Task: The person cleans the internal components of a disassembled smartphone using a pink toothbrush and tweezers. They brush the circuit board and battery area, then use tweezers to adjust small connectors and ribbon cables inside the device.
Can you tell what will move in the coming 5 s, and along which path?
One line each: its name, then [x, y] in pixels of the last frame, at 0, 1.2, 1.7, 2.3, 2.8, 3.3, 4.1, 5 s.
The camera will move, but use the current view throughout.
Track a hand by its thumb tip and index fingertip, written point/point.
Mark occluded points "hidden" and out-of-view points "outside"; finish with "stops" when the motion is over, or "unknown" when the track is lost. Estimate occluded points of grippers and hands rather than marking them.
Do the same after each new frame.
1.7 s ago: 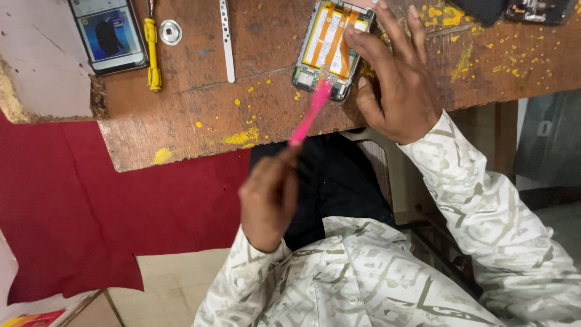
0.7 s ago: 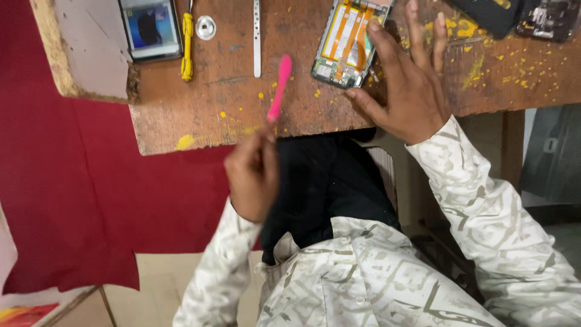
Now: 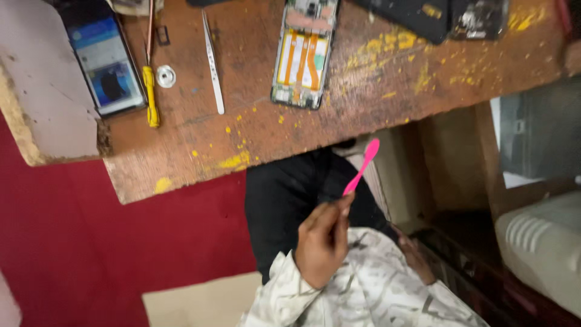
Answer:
pink toothbrush: [352, 184] [443, 151] [284, 96] [237, 31] [228, 47] [232, 94] [256, 137] [210, 53]
left hand: [320, 204]/[325, 191] [402, 185]/[414, 169] [278, 140]/[271, 108] [248, 81]/[244, 41] [253, 105]/[236, 64] [248, 141]/[239, 104] [249, 172]/[238, 139] [213, 100]/[204, 66]
right hand: [395, 228]/[394, 217] [329, 190]/[332, 172] [389, 203]/[380, 191] [402, 194]/[382, 194] [303, 170]/[289, 196] [359, 196]/[353, 173] [398, 248]/[396, 230] [288, 107]/[295, 56]

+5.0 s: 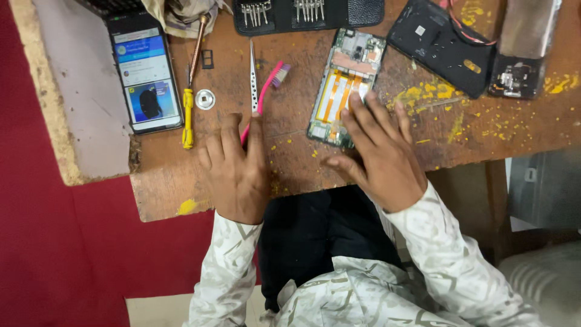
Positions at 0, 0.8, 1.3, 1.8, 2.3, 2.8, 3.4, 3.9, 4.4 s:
pink toothbrush: [261, 102] [263, 96] [228, 98] [298, 156] [291, 162] [286, 168] [280, 129] [283, 131] [286, 144]
disassembled smartphone: [347, 88] [340, 133] [347, 118] [351, 135] [351, 138] [350, 135] [350, 135] [351, 134] [351, 130]
left hand: [257, 147]/[255, 117] [243, 128]/[234, 109] [231, 136]/[228, 124] [282, 179]/[280, 155] [278, 196]/[282, 162] [279, 204]/[284, 174] [287, 177]/[287, 143] [291, 178]/[294, 147] [280, 183]/[281, 152]
right hand: [329, 161]/[342, 113] [331, 197]/[338, 133] [365, 185]/[359, 123] [364, 173]/[373, 107] [371, 165]/[368, 108] [369, 163]/[365, 106] stops

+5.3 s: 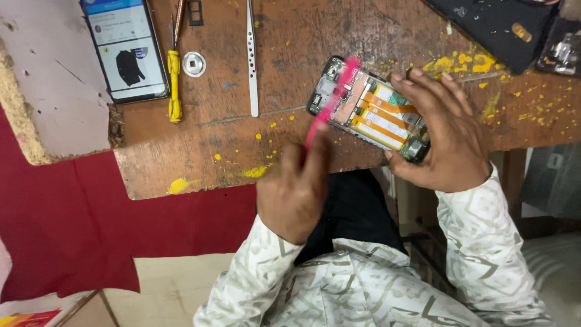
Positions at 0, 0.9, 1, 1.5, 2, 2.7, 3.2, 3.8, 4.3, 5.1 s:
pink toothbrush: [324, 115] [295, 143] [327, 163] [326, 171] [214, 51] [214, 61] stops
disassembled smartphone: [369, 109] [371, 109] [368, 109] [369, 107] [375, 111] [359, 101] [347, 102] [351, 99] [352, 102] [362, 94]
metal tweezers: [251, 55] [251, 55] [251, 55] [251, 55] [251, 55] [248, 33] [277, 117] [263, 127] [258, 134] [293, 105]
left hand: [326, 164]/[331, 129] [292, 188]/[299, 159] [293, 190]/[301, 162] [290, 199]/[298, 171] [210, 100]/[205, 65] [257, 67]/[264, 23] [269, 127]/[268, 90] [270, 115]/[248, 98] [280, 117]/[269, 103] [322, 95]/[321, 92]
right hand: [392, 147]/[401, 82] [392, 152]/[399, 84] [392, 151]/[399, 83] [391, 150]/[400, 81] [400, 171]/[425, 96] [334, 182]/[397, 129] [372, 191]/[369, 120] [345, 172]/[361, 125] [356, 173]/[373, 101] [347, 162]/[345, 104]

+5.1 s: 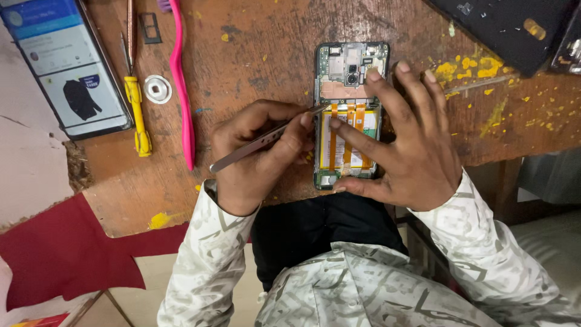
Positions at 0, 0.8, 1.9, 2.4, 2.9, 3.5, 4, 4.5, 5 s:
metal tweezers: [270, 138] [256, 114] [260, 138] [259, 130] [267, 168] [263, 194] [259, 216] [292, 167] [302, 131]
orange ribbon cable: [333, 142] [333, 142] [333, 142] [329, 143] [333, 155] [336, 178] [329, 203] [340, 202] [346, 196]
left hand: [302, 124]/[302, 117] [294, 111]/[302, 102] [291, 122]/[291, 105] [295, 116]/[301, 110] [301, 169]/[307, 150] [297, 197]/[300, 177] [290, 225]/[297, 200] [325, 154]/[323, 123] [321, 144]/[315, 114]
right hand: [335, 190]/[332, 125] [333, 190]/[329, 128] [333, 188]/[331, 126] [332, 192]/[353, 105] [332, 193]/[351, 105] [335, 194]/[337, 128] [342, 192]/[330, 172] [341, 198]/[334, 173] [340, 199]/[336, 170]

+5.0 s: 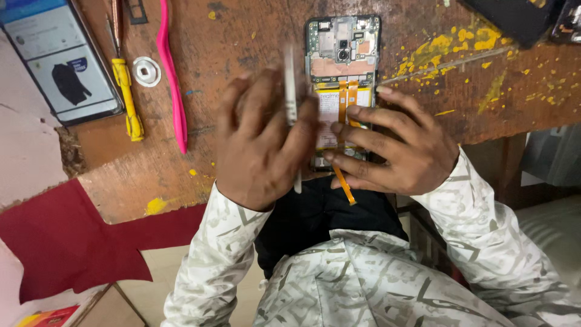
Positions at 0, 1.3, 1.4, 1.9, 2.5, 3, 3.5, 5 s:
metal tweezers: [292, 114] [258, 100] [261, 99] [261, 86] [261, 87] [263, 88] [265, 86] [271, 167]
orange ribbon cable: [343, 182] [326, 122] [326, 122] [326, 122] [326, 122] [326, 122] [326, 122] [333, 158]
orange ribbon cable: [342, 112] [342, 112] [342, 112] [342, 112] [342, 112] [342, 112] [346, 122] [346, 169]
left hand: [314, 128]/[305, 97] [285, 84]/[284, 90] [286, 83]/[285, 89] [287, 70]/[285, 82] [286, 70]/[282, 81] [289, 73]/[288, 82] [290, 74]/[290, 82] [298, 175]/[296, 161]
right hand: [337, 185]/[332, 155] [336, 141]/[371, 83] [336, 145]/[372, 84] [334, 158]/[362, 93] [364, 119]/[361, 104] [365, 120]/[361, 102] [366, 117]/[365, 101] [345, 174]/[340, 144]

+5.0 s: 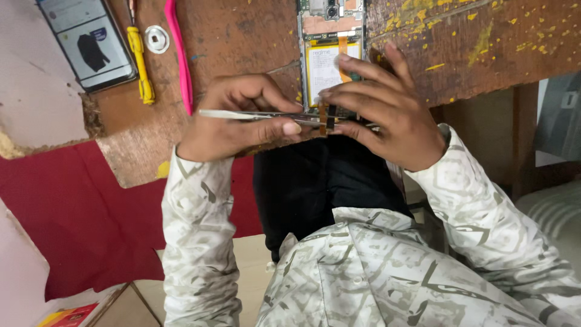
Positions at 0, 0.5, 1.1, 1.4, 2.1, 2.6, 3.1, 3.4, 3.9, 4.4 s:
disassembled smartphone: [332, 53] [332, 59] [333, 60] [332, 62] [333, 66] [331, 71] [331, 75] [331, 75] [331, 81] [326, 82]
metal tweezers: [265, 115] [238, 108] [259, 118] [262, 125] [264, 131] [265, 129] [261, 128] [261, 126] [267, 126] [260, 121]
orange ribbon cable: [323, 118] [322, 100] [326, 99] [325, 90] [330, 98] [336, 100] [333, 96] [329, 93] [325, 88] [322, 89]
orange ribbon cable: [331, 116] [344, 107] [341, 107] [337, 102] [342, 81] [341, 84] [347, 86] [350, 82] [343, 100] [362, 95]
left hand: [289, 121]/[287, 111] [246, 100]/[250, 90] [279, 110]/[275, 108] [283, 117]/[278, 120] [286, 122]/[280, 126] [287, 120]/[278, 125] [284, 117]/[277, 120] [286, 116]/[277, 120] [290, 112]/[279, 121] [287, 110]/[281, 116]
right hand: [335, 132]/[328, 102] [335, 129]/[328, 101] [335, 130]/[331, 104] [337, 128]/[333, 98] [352, 106]/[344, 85] [339, 108]/[344, 80] [342, 104]/[344, 83] [341, 101]/[345, 84] [334, 109]/[335, 83] [337, 106]/[339, 89]

